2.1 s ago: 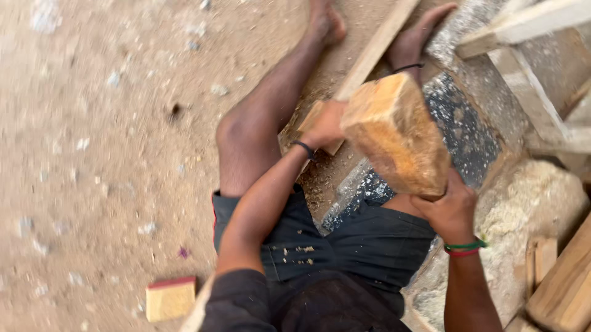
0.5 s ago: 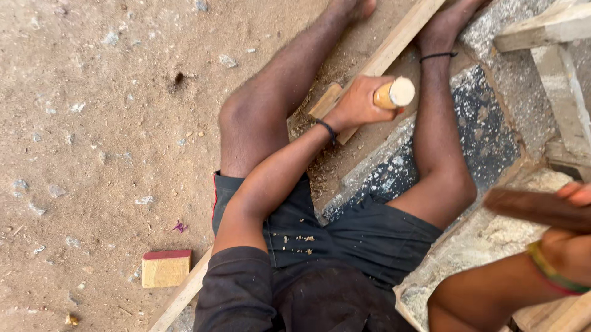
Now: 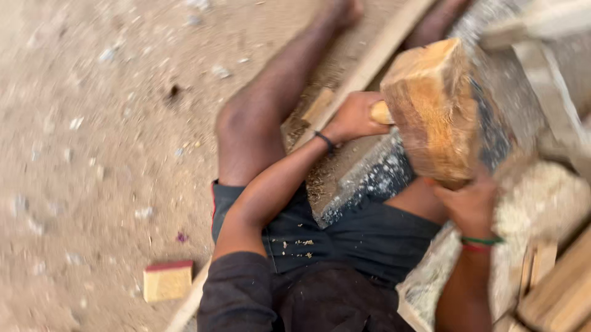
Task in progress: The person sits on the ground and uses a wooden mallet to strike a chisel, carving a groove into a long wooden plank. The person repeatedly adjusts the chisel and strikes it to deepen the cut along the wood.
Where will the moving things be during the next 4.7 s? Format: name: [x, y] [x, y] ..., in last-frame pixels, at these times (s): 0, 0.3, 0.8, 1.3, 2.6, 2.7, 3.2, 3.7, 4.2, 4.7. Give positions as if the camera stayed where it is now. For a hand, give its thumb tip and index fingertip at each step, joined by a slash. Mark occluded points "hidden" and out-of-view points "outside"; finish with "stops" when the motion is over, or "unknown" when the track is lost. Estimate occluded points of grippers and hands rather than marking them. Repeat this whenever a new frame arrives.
wooden mallet: [434, 118] [454, 143] [434, 149] [439, 144] [409, 125] [402, 127] [375, 122] [369, 131] stops
chisel with light wooden handle: [380, 113] [361, 87] [377, 112] [381, 109] [359, 109] [341, 75] [376, 137] [435, 169] [460, 215] [471, 185]
left hand: [389, 131]/[390, 110] [375, 110]/[376, 91] [385, 128]/[386, 103] [390, 123]/[387, 102] [366, 118]/[367, 104] [364, 105]/[362, 93] [378, 149]/[381, 130] [430, 173]/[444, 142] [471, 245]/[495, 212] [320, 189]/[309, 153]
right hand: [429, 179]/[451, 161] [423, 189]/[451, 175] [415, 190]/[434, 180] [414, 186]/[433, 176] [405, 179]/[425, 158] [395, 180]/[409, 165] [359, 161]/[369, 161] [393, 148]/[425, 132] [436, 179]/[430, 171] [456, 201]/[455, 210]

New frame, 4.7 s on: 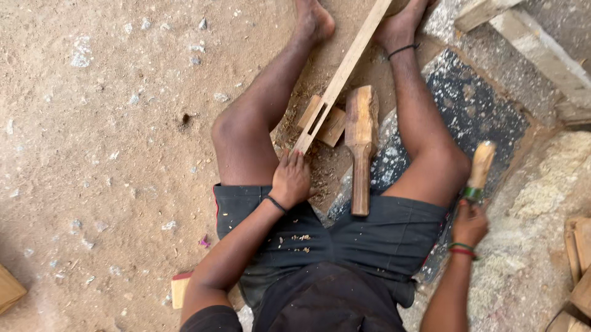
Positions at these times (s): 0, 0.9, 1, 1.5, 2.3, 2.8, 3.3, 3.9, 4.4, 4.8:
wooden mallet: [361, 136] [361, 136] [361, 136] [361, 136] [361, 136] [361, 136] [361, 138] [395, 118] [390, 98] [509, 130]
chisel with dark brown handle: hidden hidden hidden hidden [327, 51] [301, 48] [342, 58] [351, 78] stops
left hand: [314, 191]/[300, 158] [321, 177]/[317, 152] [321, 170]/[318, 148] [323, 165]/[320, 147] [350, 60]/[347, 57] [321, 44]/[313, 50] [363, 72]/[347, 42] [367, 85]/[360, 73] [369, 90]/[368, 75] [364, 98]/[365, 82]
right hand: [464, 195]/[466, 206] [448, 205]/[451, 214] [453, 204]/[458, 212] [433, 159]/[459, 161] [353, 90]/[351, 79] [381, 128]/[376, 128] [362, 147]/[381, 142] [381, 153]/[375, 147] [395, 144]/[447, 110] [409, 159]/[481, 122]

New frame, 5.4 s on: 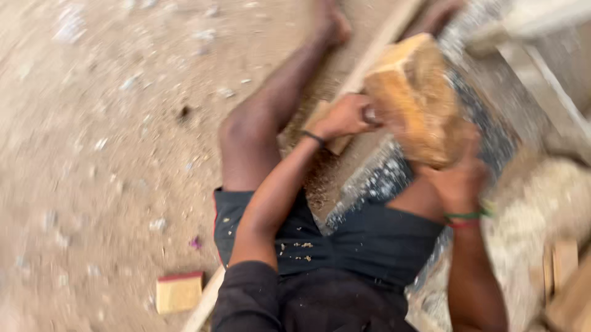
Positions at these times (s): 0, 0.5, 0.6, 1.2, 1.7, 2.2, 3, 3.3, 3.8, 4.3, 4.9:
wooden mallet: [417, 103] [463, 168] [475, 172] [479, 163] [463, 163] [452, 162] [462, 159] [460, 159] [458, 154] [457, 158] [451, 158]
chisel with dark brown handle: [371, 115] [374, 86] [385, 61] [375, 65] [366, 52] [360, 60] [349, 108] [327, 97] [329, 98] [312, 93] [348, 120]
left hand: [378, 129]/[372, 119] [384, 91]/[372, 81] [392, 77]/[382, 65] [382, 75]/[369, 74] [387, 65]/[368, 62] [390, 65]/[372, 58] [374, 119]/[357, 100] [354, 103]/[334, 83] [344, 108]/[336, 83] [346, 102]/[328, 99] [367, 137]/[356, 122]
right hand: [417, 170]/[466, 131] [431, 205]/[446, 191] [437, 206]/[450, 196] [442, 200]/[447, 196] [432, 197]/[443, 189] [426, 197]/[439, 186] [434, 193]/[446, 184] [432, 193]/[446, 183] [429, 192]/[440, 185] stops

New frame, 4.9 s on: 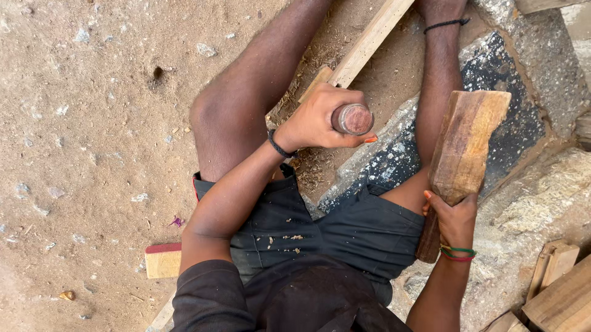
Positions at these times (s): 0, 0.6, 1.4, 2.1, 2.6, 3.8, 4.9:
wooden mallet: [464, 157] [461, 157] [459, 154] [514, 159] [454, 129] [470, 180] [476, 193]
chisel with dark brown handle: [348, 119] [373, 142] [387, 149] [388, 118] [374, 113] [350, 102] [303, 150]
left hand: [369, 143]/[358, 122] [380, 163]/[379, 139] [393, 166]/[394, 147] [401, 142]/[400, 114] [376, 137]/[378, 117] [356, 125]/[355, 112] [346, 144]/[329, 143]
right hand: [428, 192]/[447, 183] [427, 193]/[446, 182] [425, 189]/[446, 179] [440, 202]/[482, 190] [438, 205]/[514, 170] [434, 217]/[468, 199] [438, 214]/[480, 217]

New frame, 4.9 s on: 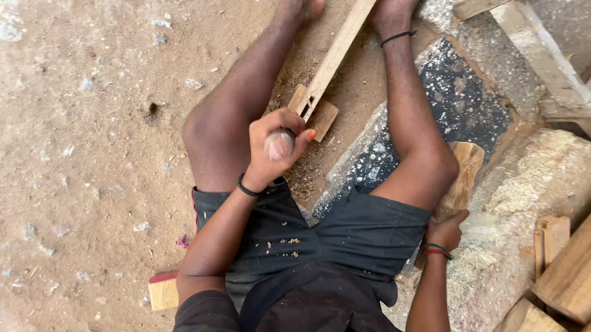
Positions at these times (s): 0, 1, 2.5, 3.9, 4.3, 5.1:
wooden mallet: [459, 189] [457, 161] stops
chisel with dark brown handle: [280, 144] [343, 163] hidden hidden hidden hidden
long wooden plank with slot: [311, 100] [311, 100] [267, 101] [271, 89] [261, 98] [253, 90]
left hand: [315, 135]/[300, 135] [368, 169]/[356, 160] [206, 250]/[202, 249] [231, 249]/[233, 225] [234, 247]/[235, 223] [192, 227]/[186, 229]
right hand: [429, 214]/[468, 211] [449, 181]/[465, 185] [449, 85]/[442, 88] [296, 119]/[291, 125] [290, 102]/[280, 114] [273, 132]/[279, 136]

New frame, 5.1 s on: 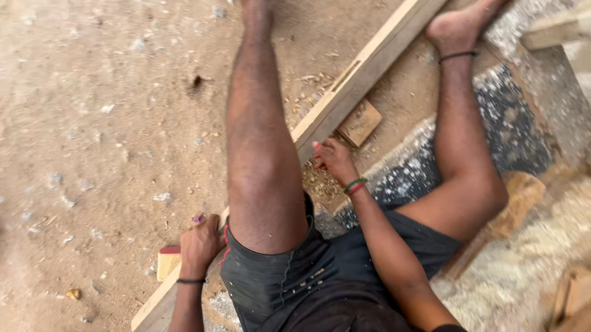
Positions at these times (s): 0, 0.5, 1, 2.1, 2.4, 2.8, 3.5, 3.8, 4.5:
chisel with light wooden handle: hidden hidden hidden hidden [509, 234] [500, 161] [391, 84] [403, 122] [397, 132]
long wooden plank with slot: [319, 122] [318, 142] [342, 133] [390, 135] [360, 134] stops
left hand: [220, 227]/[214, 227] [223, 255]/[216, 244] [219, 259]/[214, 244] [221, 236]/[217, 227] [179, 186]/[180, 181] [356, 137]/[350, 99] [396, 106]/[400, 70] [414, 153]/[418, 120] [399, 154]/[411, 131]
right hand: [315, 143]/[319, 145] [337, 142]/[353, 128] [430, 152]/[431, 147] [451, 206]/[478, 212] [509, 217]/[530, 219] [470, 140]/[484, 139] [407, 151]/[420, 139] [455, 170]/[457, 169] [467, 213]/[503, 223]

